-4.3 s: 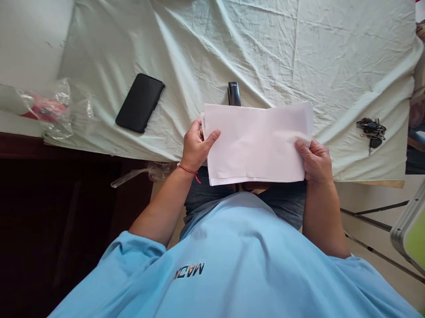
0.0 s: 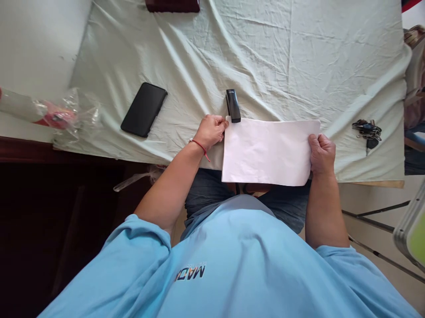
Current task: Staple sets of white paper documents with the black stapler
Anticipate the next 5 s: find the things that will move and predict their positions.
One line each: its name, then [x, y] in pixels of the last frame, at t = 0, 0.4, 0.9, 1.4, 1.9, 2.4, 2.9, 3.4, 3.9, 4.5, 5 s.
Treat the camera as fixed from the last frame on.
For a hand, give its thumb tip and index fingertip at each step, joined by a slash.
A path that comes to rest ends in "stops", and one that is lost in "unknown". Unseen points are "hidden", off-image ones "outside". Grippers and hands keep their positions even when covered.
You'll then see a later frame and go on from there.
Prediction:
stack of white paper sheets: [269, 152] [268, 152] [269, 151] [271, 151] [270, 151] [273, 164] [263, 142] [264, 138] [263, 141] [262, 139] [266, 133]
black stapler: [233, 105] [233, 105] [233, 105] [234, 105] [234, 105] [235, 95] stops
left hand: [229, 123]/[224, 131] [232, 125]/[226, 131] [231, 123]/[225, 130] [237, 121]/[236, 107] [235, 119]/[238, 112] [230, 131]/[221, 107] [221, 142]/[212, 146] [222, 141]/[215, 145] [222, 141]/[214, 147] [224, 140]/[210, 150] [223, 138]/[206, 151]
right hand: [309, 134]/[312, 147] [310, 134]/[310, 145] [312, 133]/[311, 145] [313, 134]/[311, 143] [312, 132]/[312, 144] [312, 145]/[309, 146] [307, 133]/[304, 135] [302, 136]/[301, 137] [305, 135]/[302, 137] [308, 134]/[303, 134] [310, 133]/[304, 134]

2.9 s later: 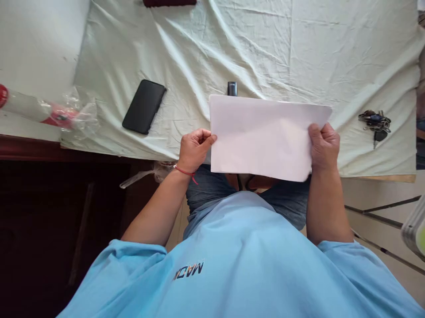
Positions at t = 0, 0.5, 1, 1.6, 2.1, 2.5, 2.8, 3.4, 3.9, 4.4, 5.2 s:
stack of white paper sheets: [264, 137] [265, 133] [264, 136] [263, 134] [267, 127] [267, 125] [266, 127] [267, 126] [267, 123] [266, 132] [268, 129]
left hand: [221, 138]/[212, 142] [221, 137]/[215, 141] [222, 137]/[214, 143] [223, 135]/[210, 145] [222, 133]/[206, 147] [224, 133]/[208, 146] [223, 137]/[209, 146] [223, 133]/[207, 147] [222, 139]/[211, 145] [219, 133]/[212, 143] [219, 127]/[212, 135]
right hand: [309, 126]/[307, 128] [304, 129]/[303, 131] [307, 129]/[305, 131] [311, 127]/[305, 128] [312, 127]/[307, 127] [314, 127]/[307, 127] [313, 127]/[306, 128] [313, 127]/[307, 128] [313, 127]/[308, 126] [314, 128]/[313, 129] [317, 129]/[314, 132]

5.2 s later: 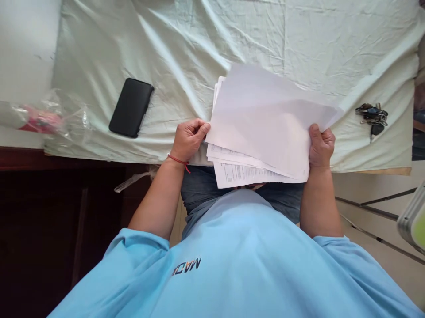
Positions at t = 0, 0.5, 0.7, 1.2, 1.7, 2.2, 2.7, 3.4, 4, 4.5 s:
stack of white paper sheets: [264, 127] [265, 131] [262, 143] [259, 144] [259, 144] [258, 144] [258, 146] [259, 143] [256, 146] [255, 148]
right hand: [314, 125]/[311, 128] [315, 122]/[313, 127] [308, 125]/[307, 129] [304, 127]/[306, 131] [303, 128]/[303, 133] [303, 129]/[304, 133] [299, 132]/[302, 134] [299, 130]/[303, 130] [296, 132]/[301, 131] [294, 132]/[300, 132]

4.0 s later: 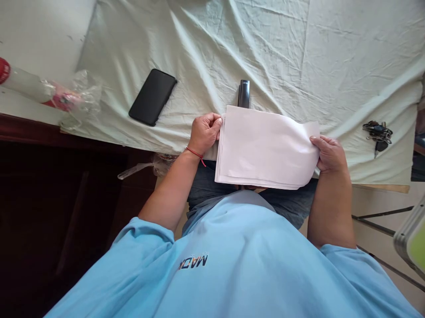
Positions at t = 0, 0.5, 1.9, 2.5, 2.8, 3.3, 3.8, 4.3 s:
stack of white paper sheets: [266, 148] [265, 150] [280, 104] [276, 101] [273, 135] [269, 149] [274, 154] [272, 150]
left hand: [222, 120]/[222, 126] [225, 118]/[220, 128] [238, 126]/[231, 114] [233, 113]/[232, 119] [233, 115]/[222, 130] [230, 120]/[228, 128] [232, 121]/[235, 127] [230, 113]/[236, 113]
right hand: [306, 139]/[309, 139] [304, 139]/[309, 139] [303, 137]/[321, 123] [304, 126]/[312, 123] [299, 143]/[301, 144] [304, 139]/[307, 146] [308, 142]/[309, 145] [308, 136]/[314, 147]

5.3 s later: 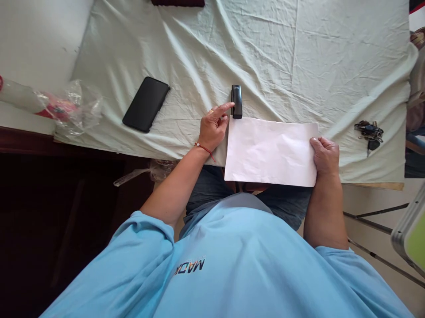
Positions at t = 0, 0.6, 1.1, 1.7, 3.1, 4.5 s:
stack of white paper sheets: [272, 152] [274, 154] [283, 170] [267, 134] [273, 124] [280, 118]
black stapler: [237, 102] [236, 103] [238, 90] stops
left hand: [225, 118]/[233, 106] [224, 123]/[237, 111] [222, 122]/[225, 127] [222, 128]/[213, 141] [227, 137]/[213, 149] [230, 154]/[222, 155]
right hand: [307, 136]/[311, 147] [309, 136]/[310, 144] [325, 151]/[326, 159] [305, 136]/[305, 140] [319, 130]/[311, 139] [326, 130]/[317, 137]

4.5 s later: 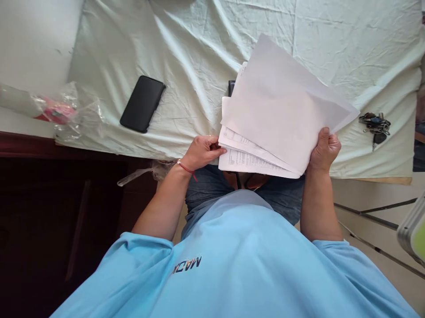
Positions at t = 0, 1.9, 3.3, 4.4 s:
stack of white paper sheets: [279, 113] [266, 125] [273, 131] [267, 109]
left hand: [228, 152]/[220, 153] [226, 127]/[220, 142] [233, 125]/[226, 126] [228, 120]/[226, 130]
right hand: [327, 124]/[318, 132] [305, 131]/[307, 129] unknown

